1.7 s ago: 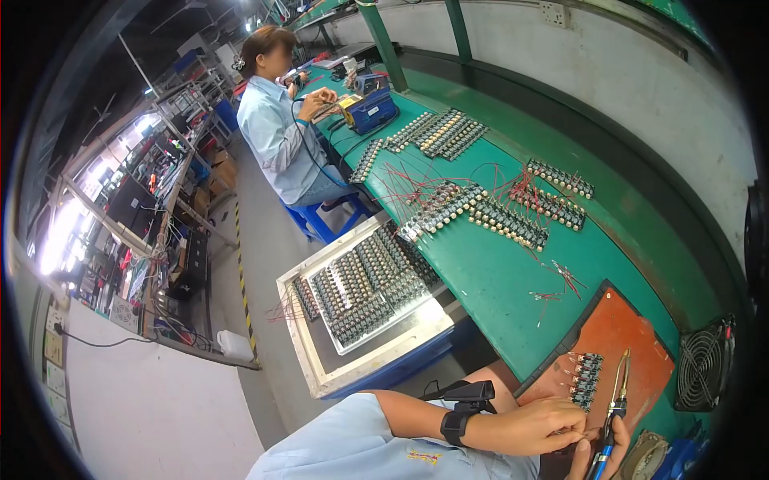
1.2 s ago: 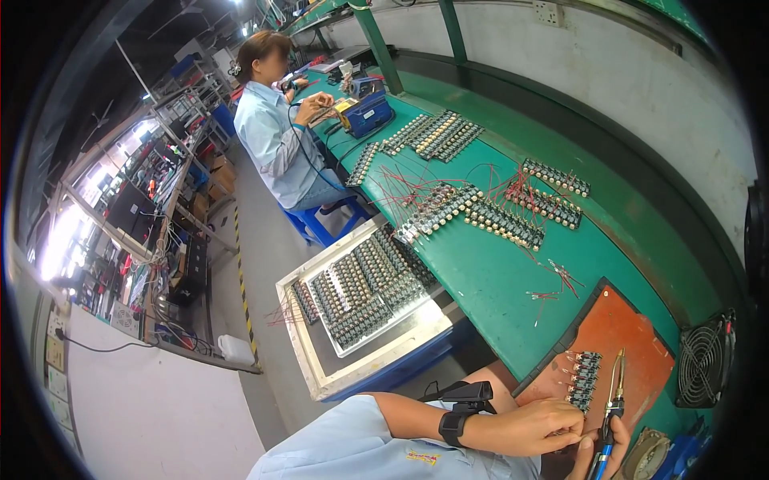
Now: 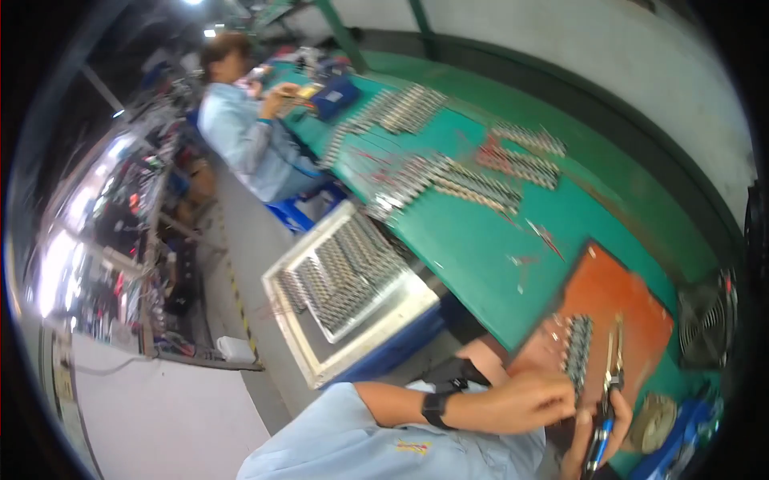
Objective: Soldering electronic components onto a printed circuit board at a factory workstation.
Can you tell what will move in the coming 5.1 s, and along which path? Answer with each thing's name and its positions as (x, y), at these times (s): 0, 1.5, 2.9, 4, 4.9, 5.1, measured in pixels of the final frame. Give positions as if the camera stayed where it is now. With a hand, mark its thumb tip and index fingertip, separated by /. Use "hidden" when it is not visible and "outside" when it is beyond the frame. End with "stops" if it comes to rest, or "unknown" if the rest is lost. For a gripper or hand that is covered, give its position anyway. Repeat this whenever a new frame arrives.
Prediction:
blue and black soldering iron: (609, 396) (624, 418) (583, 433) (606, 424) (617, 405) (614, 405)
short red wire with small bulb: hidden (559, 340) hidden (557, 357) (553, 348) (553, 348)
short red wire with small bulb: (521, 278) (521, 278) (521, 278) (521, 278) (521, 278) (535, 311)
left hand: (573, 412)/(564, 408) (546, 347)/(543, 342) (547, 359)/(552, 349) (544, 364)/(550, 349) (510, 268)/(506, 262) (506, 272)/(502, 270)
right hand: (586, 414)/(618, 388) (610, 446)/(636, 419) (559, 456)/(593, 433) (581, 454)/(619, 428) (605, 426)/(628, 403) (599, 424)/(624, 402)

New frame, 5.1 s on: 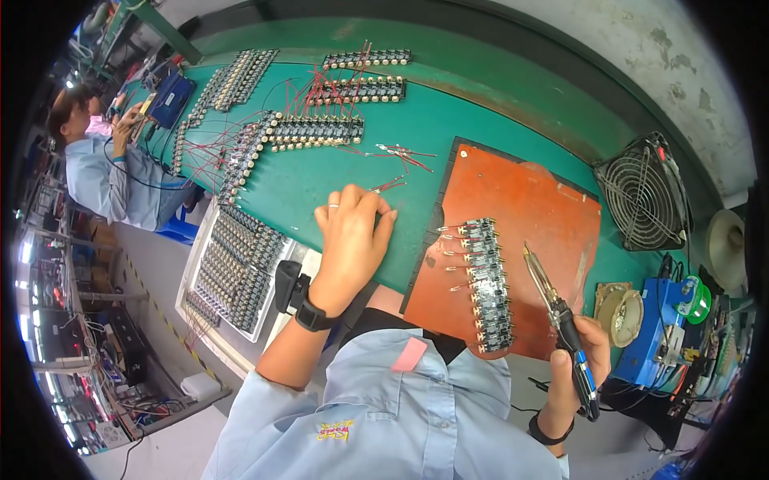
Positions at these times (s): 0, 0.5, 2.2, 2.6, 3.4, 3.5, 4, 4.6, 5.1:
blue and black soldering iron: (565, 326) (545, 325) (545, 318) (541, 320) (564, 360) (552, 367) (540, 363) (562, 354) (565, 342)
short red wire with small bulb: (420, 242) (501, 339) (497, 341) (495, 341) hidden hidden hidden hidden (466, 296)
left hand: (385, 213)/(379, 212) (481, 345)/(490, 334) (482, 345)/(478, 341) (478, 343)/(472, 340) (463, 297)/(456, 298) (462, 297)/(456, 297) (462, 299)/(457, 297) (461, 294)/(456, 292) (391, 190)/(387, 184)
right hand: (554, 353)/(577, 319) (521, 349)/(541, 309) (511, 347)/(538, 313) (514, 350)/(539, 315) (545, 396)/(582, 355) (536, 397)/(571, 358) (523, 394)/(553, 357) (544, 395)/(579, 352) (557, 373)/(582, 333)

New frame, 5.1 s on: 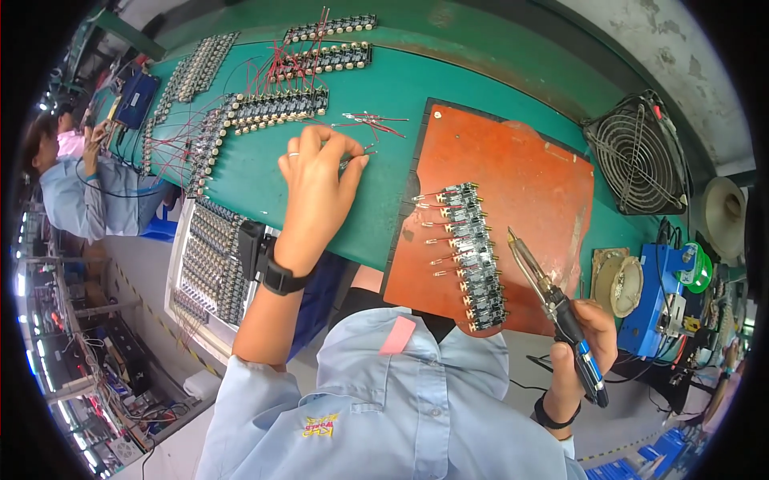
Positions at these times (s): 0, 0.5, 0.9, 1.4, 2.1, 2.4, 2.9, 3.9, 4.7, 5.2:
blue and black soldering iron: (562, 314) (557, 312) (532, 303) (537, 301) (542, 352) (538, 348) (542, 350) (564, 310) (568, 303) (535, 300)
strip of black circuit boards: (473, 257) (473, 257) (473, 257) (473, 257) (473, 257) (473, 257) (473, 257) (468, 242) (474, 243) (474, 243)
short red wire with small bulb: (357, 156) (420, 230) (488, 315) (476, 298) (472, 275) (471, 274) (471, 275) hidden (454, 277) (454, 277)
short red wire with small bulb: (356, 159) (356, 159) (356, 159) (356, 159) (356, 159) (356, 159) (356, 159) (356, 159) (440, 258) (497, 332)
left hand: (358, 160)/(352, 154) (400, 242)/(397, 238) (461, 313)/(458, 294) (458, 306)/(455, 288) (453, 283)/(456, 264) (453, 283)/(458, 266) (453, 282)/(456, 267) (464, 300)/(462, 224) (392, 218)/(387, 209) (483, 336)/(484, 324)
right hand: (556, 351)/(580, 303) (538, 357)/(566, 307) (506, 344)/(537, 294) (515, 340)/(546, 293) (526, 387)/(557, 349) (524, 381)/(554, 344) (527, 382)/(559, 345) (561, 348)/(580, 306) (562, 342)/(580, 298) (505, 328)/(535, 288)

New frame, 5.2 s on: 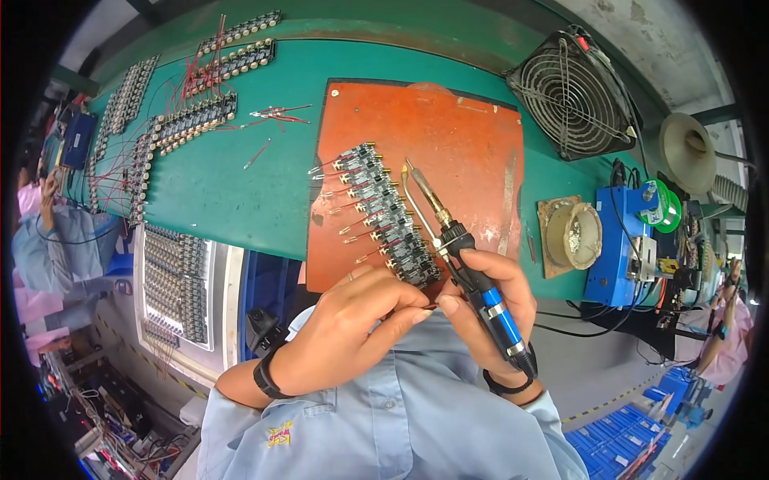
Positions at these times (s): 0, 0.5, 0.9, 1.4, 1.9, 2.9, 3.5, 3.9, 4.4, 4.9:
blue and black soldering iron: (470, 266) (486, 262) (467, 269) (508, 270) (502, 318) (520, 308) (523, 266) (521, 268) (487, 269) (513, 259)
short red wire with small bulb: (431, 307) (419, 303) (416, 303) (390, 266) (397, 260) hidden (376, 271) (376, 271) hidden hidden
short red wire with small bulb: (257, 154) (257, 154) (257, 154) (257, 154) (257, 154) (257, 154) (257, 154) (343, 206) (449, 306) (432, 292)
left hand: (417, 314)/(415, 301) (396, 309)/(383, 311) (398, 308)/(384, 311) (379, 276)/(369, 277) (378, 269)/(371, 270) unknown
right hand: (442, 301)/(466, 253) (460, 305)/(479, 256) (449, 318)/(465, 268) (499, 322)/(521, 263) (492, 354)/(519, 307) (503, 356)/(534, 302) (523, 311)/(538, 257) (517, 312)/(527, 255) (456, 303)/(479, 258) (484, 289)/(514, 242)

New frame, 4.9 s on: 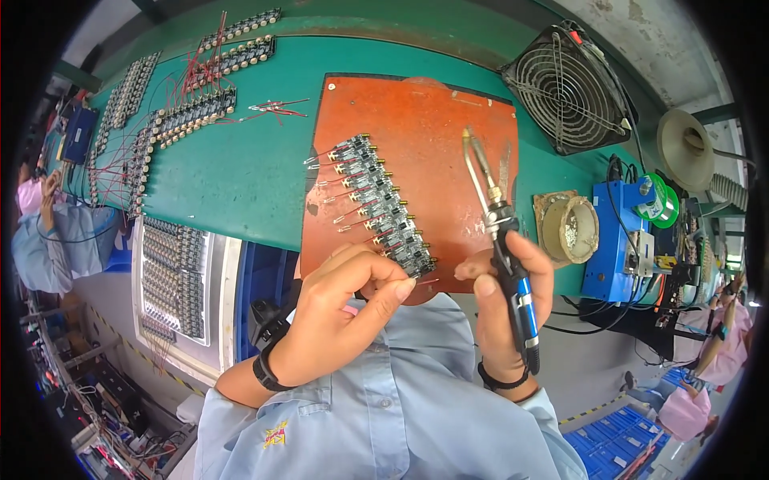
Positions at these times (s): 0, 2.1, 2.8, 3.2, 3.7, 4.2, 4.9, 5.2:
blue and black soldering iron: (508, 250) (491, 325) (529, 274) (535, 242) (523, 236) (519, 248) (517, 235) (515, 230)
right hand: (479, 280)/(509, 233) (480, 354)/(502, 315) (526, 310)/(540, 265) (540, 273)/(544, 231) (524, 254)/(525, 219) (513, 259)/(517, 234) stops

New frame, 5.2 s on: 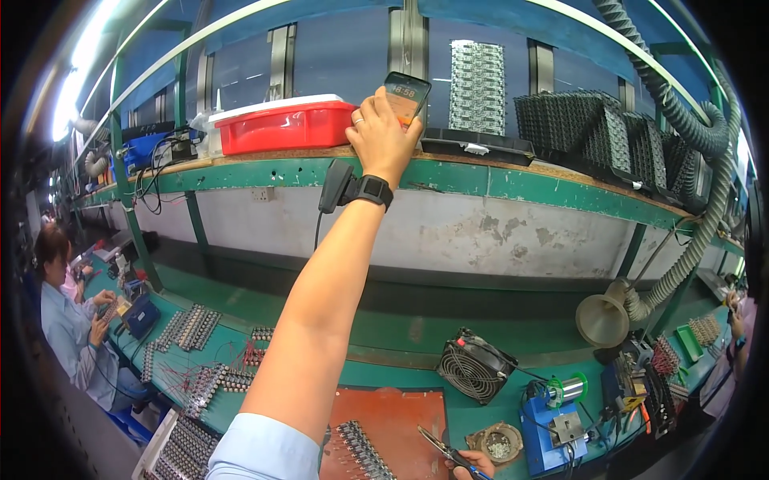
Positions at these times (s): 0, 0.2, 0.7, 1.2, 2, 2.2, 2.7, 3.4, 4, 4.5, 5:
blue and black soldering iron: (454, 455) (456, 456) (457, 455) (457, 444) (463, 441) (458, 442) (458, 450) (463, 450) (472, 448) (473, 452) (474, 455)
black smartphone: (402, 100) (401, 99) (399, 103) (391, 107) hidden hidden hidden (307, 166) hidden hidden hidden
left hand: (415, 119)/(380, 89) (416, 118)/(380, 88) (416, 119)/(382, 93) (415, 123)/(382, 101) (420, 130)/(399, 118) (422, 129)/(400, 120) (408, 110)/(390, 110) (287, 449)/(290, 402) outside outside/(411, 466) (285, 403)/(281, 401)
right hand: (457, 469)/(457, 456) (457, 468)/(457, 456) (460, 467)/(462, 454) (450, 458)/(449, 447) (476, 466)/(479, 452) (473, 465)/(479, 450) (466, 463)/(466, 447) (468, 456)/(468, 441) (480, 457)/(482, 441) (482, 465)/(483, 447) (482, 468)/(484, 449)

